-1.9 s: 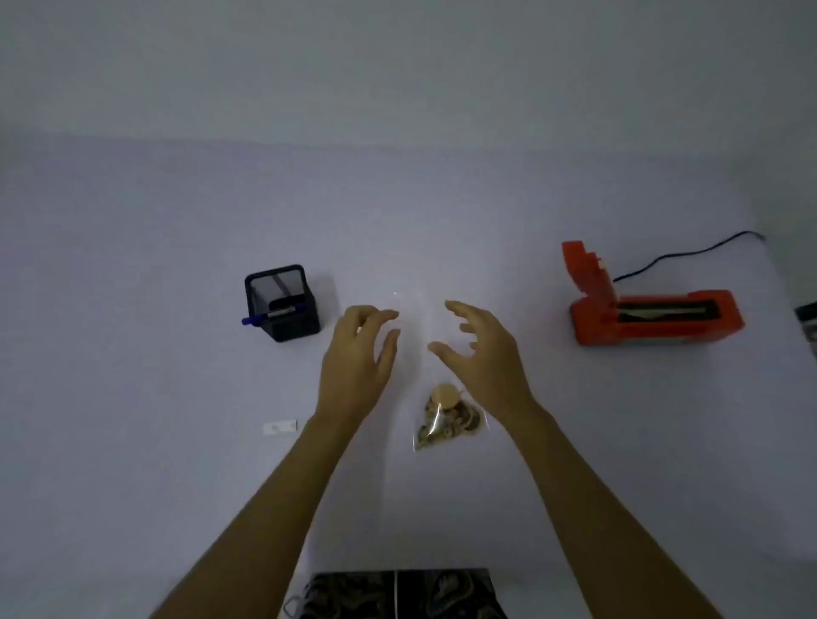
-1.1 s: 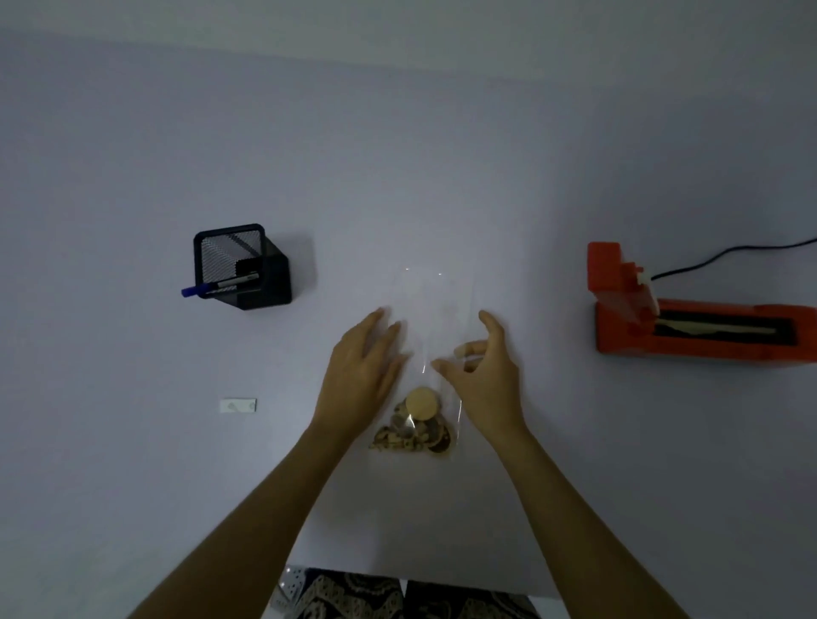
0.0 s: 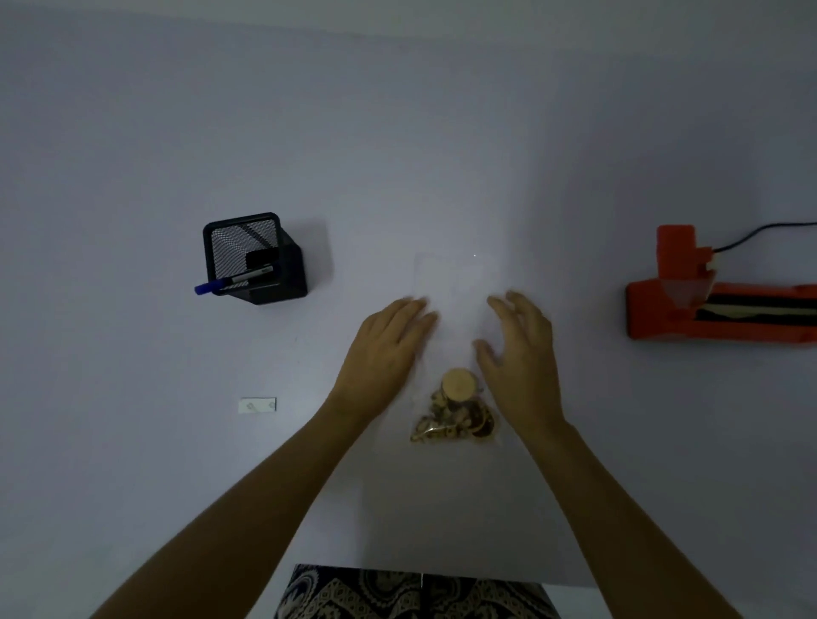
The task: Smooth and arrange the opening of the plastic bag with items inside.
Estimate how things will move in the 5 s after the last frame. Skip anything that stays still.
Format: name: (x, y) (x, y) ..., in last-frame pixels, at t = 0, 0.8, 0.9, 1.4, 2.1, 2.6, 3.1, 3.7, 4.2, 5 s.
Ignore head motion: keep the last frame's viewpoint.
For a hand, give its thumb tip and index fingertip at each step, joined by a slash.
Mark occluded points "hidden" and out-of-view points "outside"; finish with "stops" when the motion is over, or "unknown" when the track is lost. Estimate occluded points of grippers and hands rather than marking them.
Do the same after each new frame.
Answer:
left hand: (414, 347)/(425, 312) (419, 387)/(432, 357) (419, 385)/(431, 356) (428, 389)/(437, 355) stops
right hand: (482, 341)/(494, 299) (463, 351)/(456, 336) (455, 370)/(449, 354) (464, 380)/(462, 355) (445, 344)/(431, 302) (432, 359)/(413, 315) (439, 279)/(435, 232) (464, 291)/(459, 246) (468, 367)/(445, 324) (471, 317)/(457, 277)

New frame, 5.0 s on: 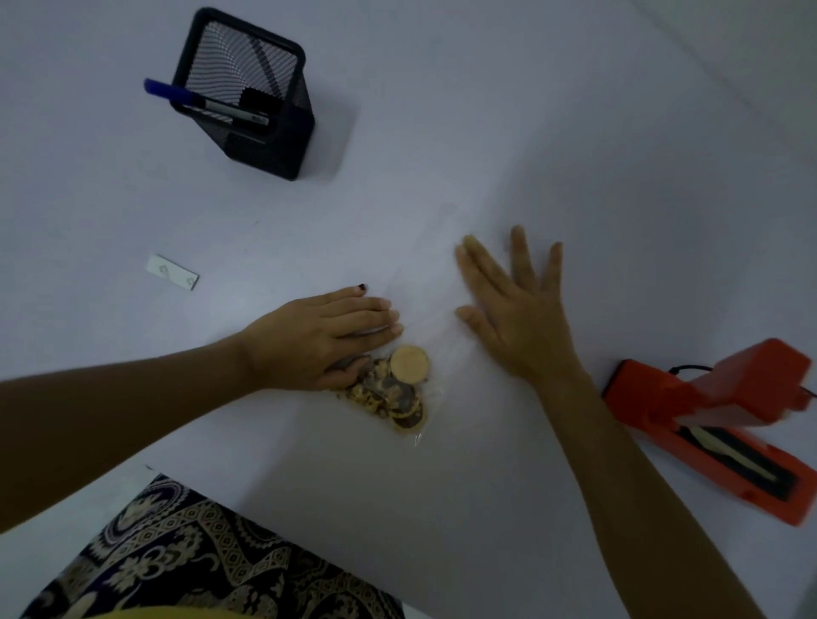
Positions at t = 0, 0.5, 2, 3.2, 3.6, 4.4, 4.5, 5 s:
clear plastic bag of small items: (431, 325) (428, 325) (435, 321) (427, 325) (435, 324) (434, 355) (445, 379) (587, 509)
left hand: (370, 353)/(396, 320) (371, 352)/(396, 320) (392, 399)/(419, 346) (391, 401)/(420, 353) (391, 404)/(421, 355) (433, 297)/(437, 279) (452, 317)/(458, 323) (590, 465)/(584, 469)
right hand: (458, 301)/(466, 251) (439, 257)/(451, 206) (470, 343)/(479, 290) (446, 255)/(451, 209) (519, 311)/(541, 312) (459, 385)/(452, 382) (472, 406)/(465, 400) (647, 510)/(631, 493)

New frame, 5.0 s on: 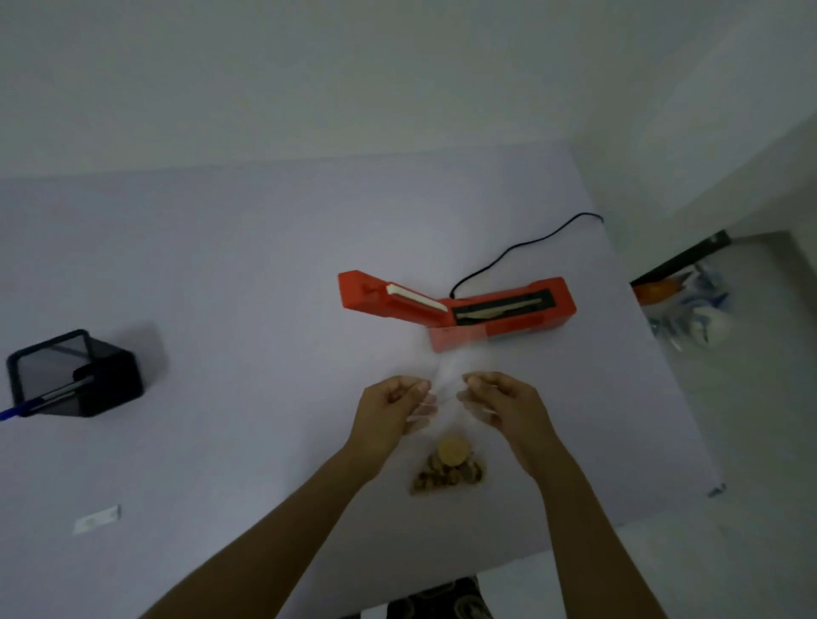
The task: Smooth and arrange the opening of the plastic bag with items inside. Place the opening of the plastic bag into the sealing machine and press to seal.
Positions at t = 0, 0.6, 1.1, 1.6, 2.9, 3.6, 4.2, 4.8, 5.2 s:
clear plastic bag of small items: (449, 411) (533, 369) (529, 376) (523, 379) (524, 377) (532, 375) stops
orange-red heat sealer with hinged lid: (466, 314) (466, 314) (466, 314) (489, 309) (519, 302) (532, 295) (531, 300) (525, 304) (521, 305)
left hand: (424, 387)/(431, 392) (485, 346)/(498, 354) (469, 341)/(474, 348) (368, 276)/(412, 258) (485, 298)/(487, 262) (527, 296)/(528, 253) (535, 299)/(535, 269) (526, 305)/(526, 276) (525, 308)/(523, 275)
right hand: (472, 381)/(465, 380) (549, 328)/(540, 337) (545, 337)/(537, 343) (537, 335)/(530, 344) (523, 333)/(514, 343) (524, 331)/(516, 340) (520, 331)/(513, 337) (520, 332)/(515, 334) (602, 258)/(589, 301)

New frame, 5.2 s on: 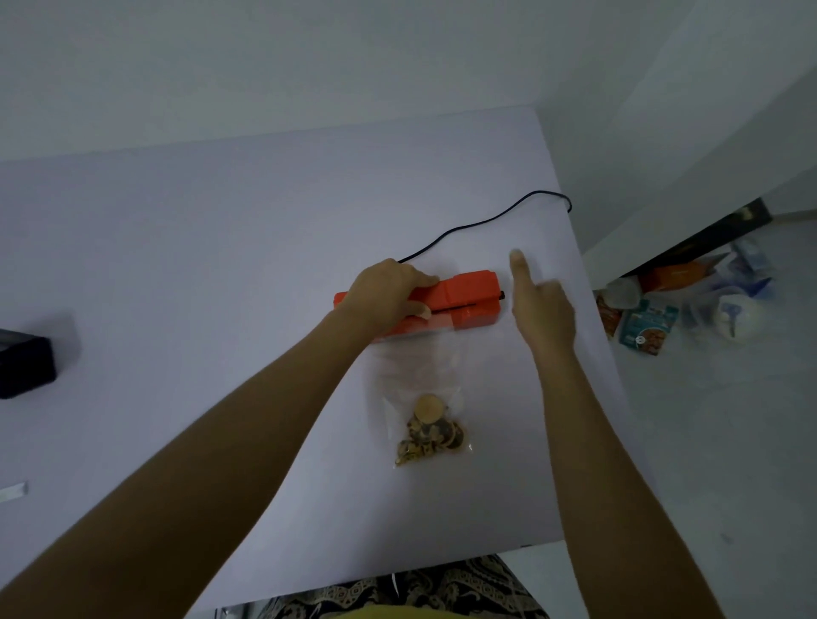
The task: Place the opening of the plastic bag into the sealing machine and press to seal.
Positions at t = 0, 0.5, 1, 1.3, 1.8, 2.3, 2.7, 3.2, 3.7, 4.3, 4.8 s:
clear plastic bag of small items: (423, 389) (423, 389) (416, 388) (414, 387) (415, 389) (413, 391) (414, 391) (414, 393) (411, 390) (409, 391) (404, 403)
orange-red heat sealer with hinged lid: (434, 301) (428, 304) (422, 308) (421, 308) (420, 309) (420, 306) (420, 307) (419, 306) (421, 302) (370, 317) (359, 332)
left hand: (430, 306)/(437, 269) (405, 297)/(387, 265) (379, 363)/(379, 357) (391, 363)/(390, 363) (386, 367)/(390, 364) (386, 368)/(389, 365) (386, 368)/(389, 365) (384, 369)/(389, 366) (386, 366)/(388, 364) (386, 367)/(387, 365) (381, 368)/(382, 369)
right hand: (516, 252)/(516, 299) (473, 240)/(475, 275) (479, 251)/(475, 281) (480, 252)/(474, 284) (485, 251)/(475, 279) (485, 252)/(478, 275) (485, 252)/(478, 274) (481, 249)/(473, 279) (454, 287)/(472, 260) (274, 287)/(290, 225) (177, 313)/(199, 261)

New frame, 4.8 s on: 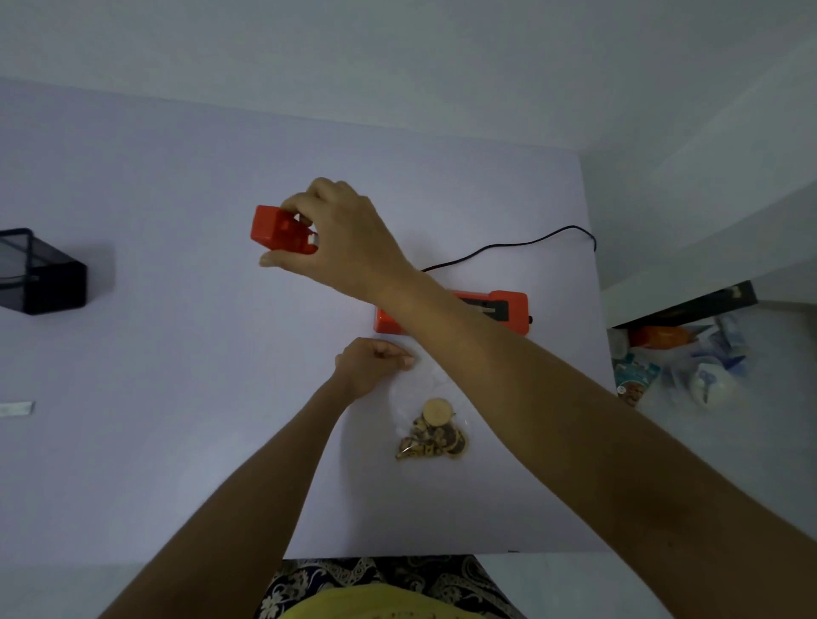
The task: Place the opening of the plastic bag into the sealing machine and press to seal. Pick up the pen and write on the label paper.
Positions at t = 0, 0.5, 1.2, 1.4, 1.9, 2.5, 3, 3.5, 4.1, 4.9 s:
clear plastic bag of small items: (430, 393) (433, 381) (441, 378) (443, 374) (437, 359) (439, 349) (449, 352) (414, 385) (219, 393) (210, 373)
orange-red heat sealer with hinged lid: (398, 319) (410, 305) (412, 303) (414, 304) (412, 302) (413, 301) (423, 303) stops
left hand: (409, 358)/(411, 359) (397, 347)/(385, 340) (401, 326)/(395, 283) (401, 324)/(394, 285) (407, 326)/(398, 288) (406, 323)/(397, 289) (376, 384)/(399, 361) (382, 387)/(390, 392) (202, 395)/(205, 395) (205, 372)/(185, 382)
right hand: (262, 260)/(286, 217) (479, 275)/(479, 305) (465, 342)/(459, 343) (468, 338)/(461, 340) (465, 325)/(458, 326) (471, 330)/(462, 326) (478, 326)/(473, 320) (439, 346)/(441, 328) (276, 388)/(275, 380) (270, 373)/(286, 370)

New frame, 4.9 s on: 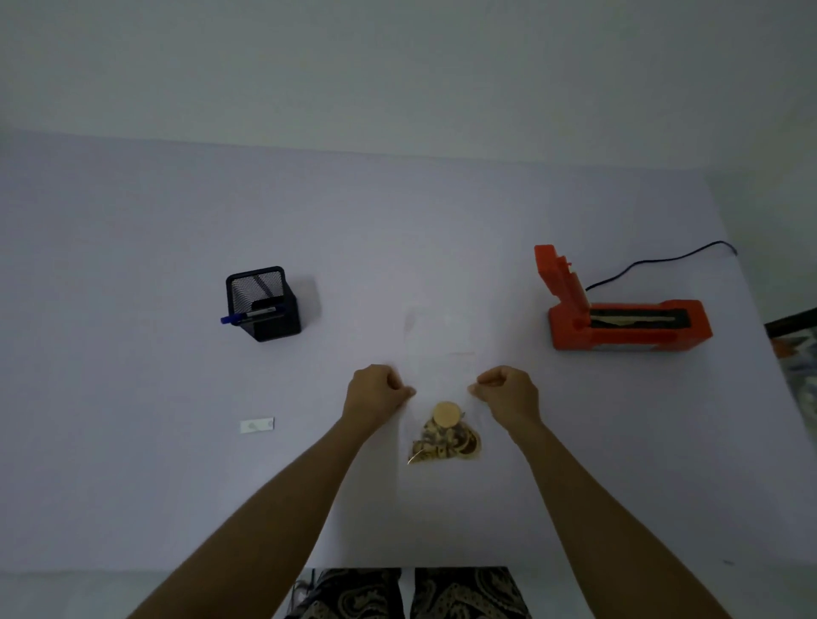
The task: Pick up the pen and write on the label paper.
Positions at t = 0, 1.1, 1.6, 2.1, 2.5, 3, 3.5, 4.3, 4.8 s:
clear plastic bag of small items: (442, 387) (389, 453) stops
blue marker pen: (251, 315) (203, 283) outside outside outside (248, 235) (310, 298) (296, 389) (290, 393)
small blue pen cap: hidden hidden outside outside outside (188, 336) (227, 367) stops
small white label paper: (257, 425) (257, 425) (257, 425) (257, 425) (257, 425) (257, 425) (257, 425) (266, 420) (256, 399)
left hand: (415, 388)/(399, 398) (157, 275)/(166, 272) outside outside outside (194, 338)/(194, 332) (232, 366)/(225, 350) (263, 425)/(254, 417) (264, 402)/(253, 392)
right hand: (469, 388)/(481, 385) (195, 284)/(232, 289) outside outside outside (170, 241)/(174, 236) (250, 304)/(255, 302) (251, 392)/(251, 388) (269, 390)/(269, 382)

